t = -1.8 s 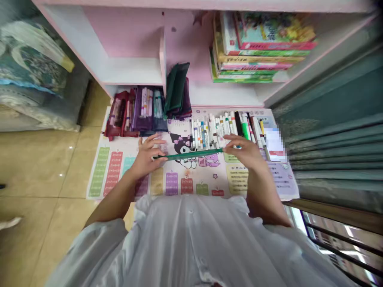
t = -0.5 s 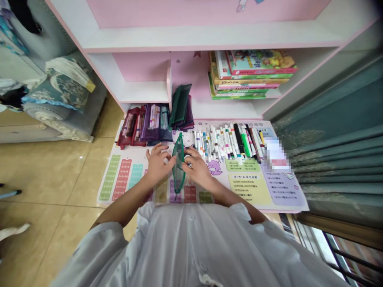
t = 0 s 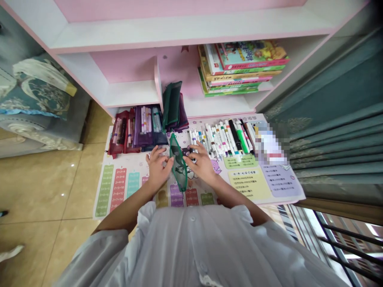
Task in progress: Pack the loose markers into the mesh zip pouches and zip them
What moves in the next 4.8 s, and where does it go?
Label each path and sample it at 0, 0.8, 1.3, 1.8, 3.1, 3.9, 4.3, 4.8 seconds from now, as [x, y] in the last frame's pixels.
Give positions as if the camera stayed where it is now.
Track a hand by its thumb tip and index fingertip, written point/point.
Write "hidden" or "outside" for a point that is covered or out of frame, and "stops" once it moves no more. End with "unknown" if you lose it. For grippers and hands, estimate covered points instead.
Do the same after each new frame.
slim white marker: hidden [186, 139] [185, 140] [174, 153] hidden hidden hidden hidden
white marker with gray band: hidden hidden hidden [191, 139] [191, 139] [190, 140] [187, 141] [175, 157]
right hand: [185, 157]/[187, 162] [188, 150]/[189, 149] [189, 151]/[189, 153] [178, 164]/[181, 170] [187, 146]/[190, 150] [191, 150]/[192, 152] [188, 154]/[190, 158] [179, 168]/[180, 169]

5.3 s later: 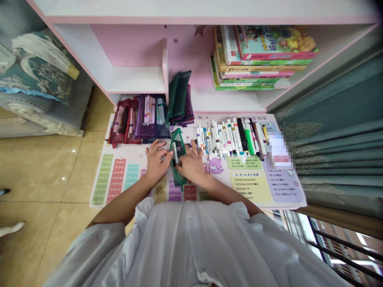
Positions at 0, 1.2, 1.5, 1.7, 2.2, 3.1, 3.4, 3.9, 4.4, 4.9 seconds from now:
white marker with purple band: [198, 137] [195, 138] [196, 138] [192, 139] [175, 152] [173, 157] stops
white marker with orange band: hidden hidden hidden hidden [198, 135] [198, 135] [198, 135] [196, 136] [190, 138] [176, 153]
right hand: [177, 165]/[179, 163] [195, 147]/[198, 149] [194, 148]/[197, 152] [192, 151]/[195, 156] [177, 162]/[179, 165] [178, 154]/[181, 156] [197, 145]/[199, 145] [196, 145]/[198, 148] [191, 152]/[193, 157] [179, 165]/[180, 168]

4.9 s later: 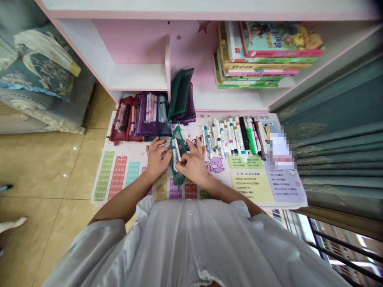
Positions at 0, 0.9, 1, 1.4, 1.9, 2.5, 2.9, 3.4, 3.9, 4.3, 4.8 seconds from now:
plain white marker: [203, 136] [203, 136] [203, 136] [203, 136] [200, 136] [179, 149] [176, 151] [176, 151] [176, 154] stops
right hand: [180, 163]/[181, 165] [191, 146]/[192, 150] [200, 142]/[201, 144] [201, 145]/[204, 144] [199, 145]/[200, 148] [182, 162]/[185, 165] [176, 162]/[179, 163] [176, 160]/[179, 162] [204, 141]/[206, 142] [205, 141]/[208, 140] [202, 142]/[203, 144]

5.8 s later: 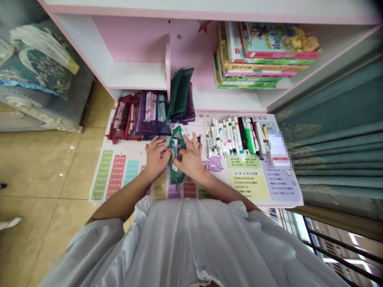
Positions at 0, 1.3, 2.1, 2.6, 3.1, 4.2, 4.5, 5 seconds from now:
white marker with dark green band: [208, 142] [208, 142] [202, 139] [182, 154] [178, 153] stops
right hand: [176, 157]/[178, 160] [207, 143]/[208, 144] [200, 144]/[203, 147] [182, 156]/[185, 159] [177, 155]/[180, 159] [197, 141]/[200, 145] stops

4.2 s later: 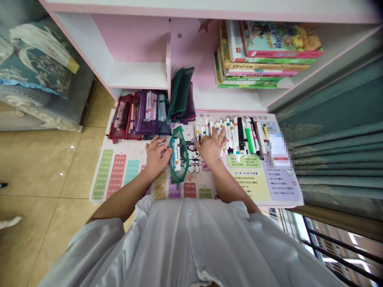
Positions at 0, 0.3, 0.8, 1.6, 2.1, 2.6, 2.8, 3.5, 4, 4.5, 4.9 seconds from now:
white marker with yellow band: [197, 135] [197, 135] [198, 134] [178, 149] [178, 150] [178, 152] [178, 152] [178, 152] hidden hidden hidden
slim gray pen: [194, 132] [194, 132] [194, 132] [194, 132] [194, 132] [194, 134] [193, 134] [184, 145] [177, 150] [177, 150] hidden
right hand: [197, 141]/[200, 145] [197, 142]/[198, 146] [197, 143]/[198, 147] [178, 157]/[180, 161] [178, 155]/[180, 159] [193, 141]/[196, 143] [194, 142]/[196, 144] [187, 157]/[190, 161] [179, 160]/[182, 164] [176, 159]/[180, 163] [189, 145]/[192, 149]

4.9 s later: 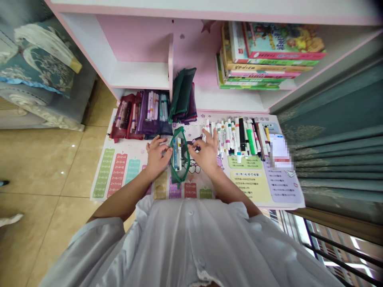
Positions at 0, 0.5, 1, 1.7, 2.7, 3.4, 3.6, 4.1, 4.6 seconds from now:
green mesh zip pouch: [180, 155] [180, 156] [180, 156] [179, 156] [180, 157] [174, 160] [180, 158] [184, 155] [174, 153]
thin white marker: [203, 136] [203, 136] [201, 136] [181, 149] [181, 152] hidden hidden hidden hidden
left hand: [170, 149]/[169, 154] [170, 149]/[169, 154] [170, 149]/[169, 154] [170, 149]/[169, 154] [170, 149]/[169, 152] [172, 156]/[168, 155] [173, 175]/[170, 157] [169, 154]/[171, 154] [197, 158]/[193, 151]
right hand: [190, 145]/[193, 150] [202, 143]/[206, 144] [200, 145]/[202, 147] [181, 157]/[184, 161] [187, 131]/[178, 128] [195, 146]/[195, 149] [197, 150]/[198, 154] [199, 154]/[200, 157] [203, 155]/[202, 155]

